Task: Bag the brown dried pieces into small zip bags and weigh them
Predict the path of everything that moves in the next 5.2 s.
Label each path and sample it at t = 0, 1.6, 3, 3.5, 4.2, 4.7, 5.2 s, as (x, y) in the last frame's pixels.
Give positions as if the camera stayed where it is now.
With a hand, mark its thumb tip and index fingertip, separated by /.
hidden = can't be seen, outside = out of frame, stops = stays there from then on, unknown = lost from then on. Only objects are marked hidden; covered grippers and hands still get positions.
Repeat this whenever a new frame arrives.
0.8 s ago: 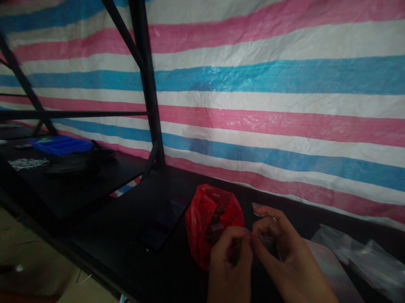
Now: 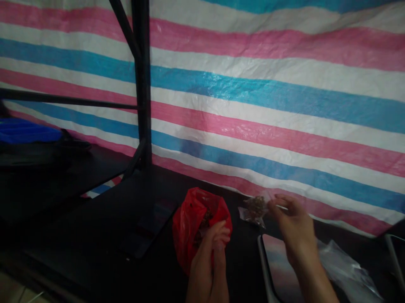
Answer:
small zip bag of brown pieces: (257, 206) (241, 211) stops
clear zip bag: hidden (270, 237) (237, 257) (241, 269) (192, 248) (172, 235) (176, 230)
small clear plastic scoop cup: (204, 236) (204, 236) (204, 236) (204, 236) (208, 228) (211, 223) (210, 222)
left hand: (216, 235)/(225, 225) (265, 252)/(256, 244) (229, 268)/(235, 233) (249, 285)/(244, 247) (193, 242)/(193, 234) (190, 222)/(187, 227) (191, 218)/(187, 218)
right hand: (270, 201)/(273, 198) (284, 236)/(282, 232) unknown

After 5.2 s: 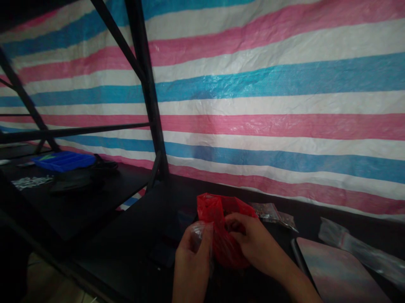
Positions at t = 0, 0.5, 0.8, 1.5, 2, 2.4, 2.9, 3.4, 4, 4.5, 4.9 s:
clear zip bag: (200, 237) (217, 237) (215, 237) (218, 238) (203, 236) (198, 233) (209, 236) (203, 236) (200, 234) (191, 233) (200, 232)
small clear plastic scoop cup: (234, 226) (232, 221) (222, 225) (226, 224) (228, 224) (228, 224) (214, 222) (228, 207) (223, 228) (220, 226) (229, 225)
left hand: (213, 224)/(209, 224) (215, 240)/(212, 218) (216, 239)/(211, 219) (218, 237)/(218, 228) (213, 232)/(207, 225) (212, 224)/(204, 221) (215, 232)/(211, 220) (212, 226)/(208, 221) (212, 234)/(206, 222) (203, 230)/(200, 220) (216, 225)/(209, 218)
right hand: (233, 236)/(219, 229) (241, 229)/(227, 219) (235, 229)/(209, 227) (235, 231)/(218, 228) (240, 231)/(222, 223) (227, 230)/(215, 220) (224, 228)/(203, 219) (234, 213)/(216, 204) (230, 235)/(214, 224) stops

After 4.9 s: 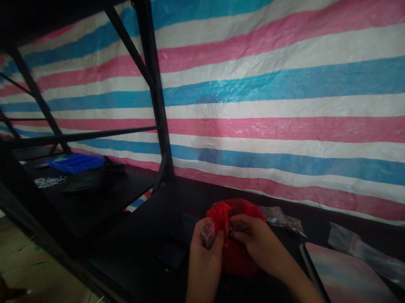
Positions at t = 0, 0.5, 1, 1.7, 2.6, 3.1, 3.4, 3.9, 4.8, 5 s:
clear zip bag: (208, 234) (221, 240) (220, 240) (216, 250) (218, 246) (217, 246) (212, 246) (214, 248) (349, 274) (362, 296)
small clear plastic scoop cup: (235, 227) (233, 224) (228, 225) hidden (238, 225) (225, 233) (244, 217) (244, 225) (245, 239) (245, 239)
left hand: (223, 227)/(216, 220) (231, 232)/(227, 226) (230, 231)/(225, 225) (223, 253)/(219, 240) (225, 237)/(223, 239) (224, 237)/(222, 235) (219, 234)/(213, 230) (217, 234)/(208, 227) (290, 244)/(284, 228) (288, 245)/(283, 232)
right hand: (237, 235)/(223, 225) (242, 230)/(227, 220) (237, 226)/(214, 219) (255, 252)/(233, 242) (246, 233)/(231, 219) (230, 233)/(207, 233) (244, 221)/(232, 214) (228, 262)/(223, 258) (382, 254)/(381, 277) (372, 258)/(377, 280)

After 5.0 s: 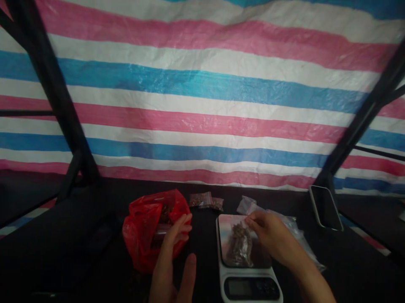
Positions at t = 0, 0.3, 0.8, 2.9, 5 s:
clear zip bag: (239, 243) (241, 242) (241, 242) (177, 228) (237, 240)
left hand: (183, 225)/(189, 214) (186, 242)/(184, 225) (181, 245)/(181, 230) (169, 226)/(174, 226) (194, 233)/(195, 228)
right hand: (246, 217)/(247, 230) (253, 211)/(248, 216) (253, 211)/(248, 219) (167, 207)/(168, 199) (263, 212)/(258, 213)

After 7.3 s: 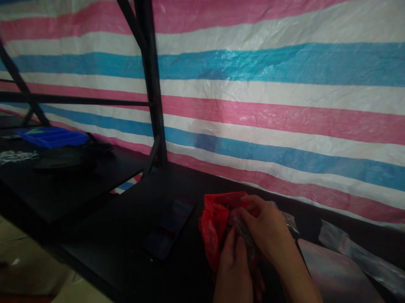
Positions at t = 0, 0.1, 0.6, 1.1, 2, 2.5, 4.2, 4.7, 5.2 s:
clear zip bag: (243, 232) (243, 233) (244, 228) (286, 229) (346, 286) (346, 286) (247, 230) (247, 227) (285, 232)
left hand: (244, 231)/(237, 226) (244, 230)/(237, 226) (247, 231)/(232, 220) (252, 231)/(244, 213) (282, 250)/(270, 241) (297, 262)/(286, 251) (246, 226)/(242, 218) (247, 229)/(239, 218) (256, 234)/(243, 212)
right hand: (242, 208)/(238, 200) (241, 208)/(238, 200) (248, 209)/(244, 202) (311, 223)/(299, 224) (397, 258)/(373, 259) (374, 257)/(364, 269) (242, 205)/(241, 202) (244, 205)/(243, 200) (309, 227)/(301, 228)

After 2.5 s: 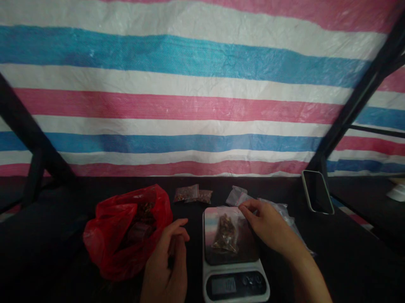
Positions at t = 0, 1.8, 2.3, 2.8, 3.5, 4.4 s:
clear zip bag: (225, 233) (154, 224) (152, 222) (166, 215) (226, 231) (226, 231)
left hand: (181, 235)/(184, 228) (143, 223)/(156, 214) (142, 225)/(154, 215) (135, 229)/(142, 209) (163, 257)/(174, 242) (157, 252)/(168, 242)
right hand: (239, 205)/(237, 215) (143, 203)/(147, 200) (133, 203)/(148, 197) (169, 204)/(177, 206) (244, 204)/(242, 206) (227, 206)/(228, 202)

